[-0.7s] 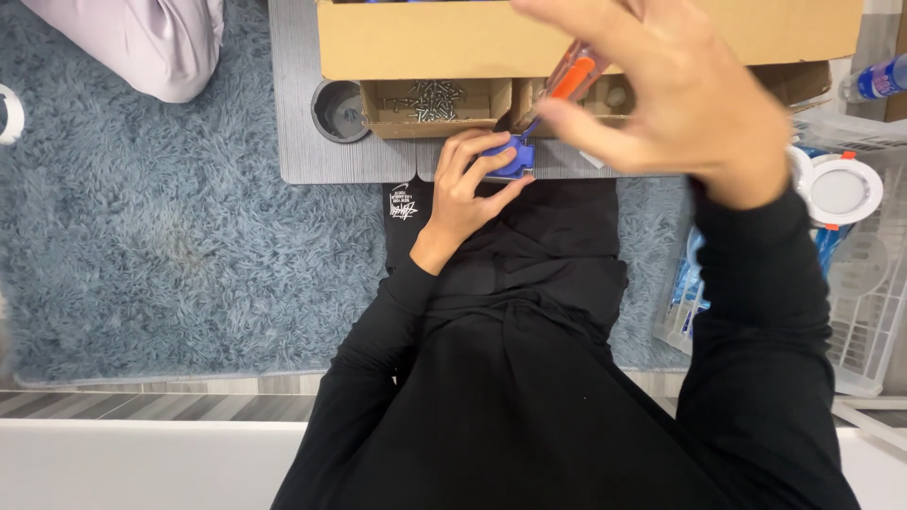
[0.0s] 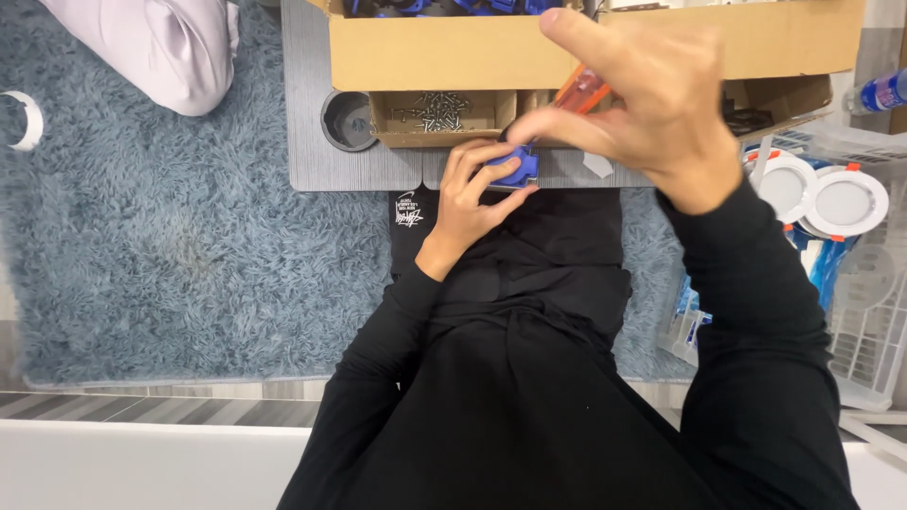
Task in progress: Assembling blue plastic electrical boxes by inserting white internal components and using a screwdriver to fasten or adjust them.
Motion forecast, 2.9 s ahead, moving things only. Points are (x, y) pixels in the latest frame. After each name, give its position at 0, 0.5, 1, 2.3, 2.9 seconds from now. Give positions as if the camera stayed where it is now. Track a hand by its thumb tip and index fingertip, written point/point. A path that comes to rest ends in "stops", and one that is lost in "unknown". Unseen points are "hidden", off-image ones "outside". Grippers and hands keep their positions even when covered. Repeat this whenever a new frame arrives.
right hand: (503, 116)/(550, 18) (555, 105)/(551, 16) (509, 104)/(556, 3) (572, 116)/(550, 11) (548, 103)/outside

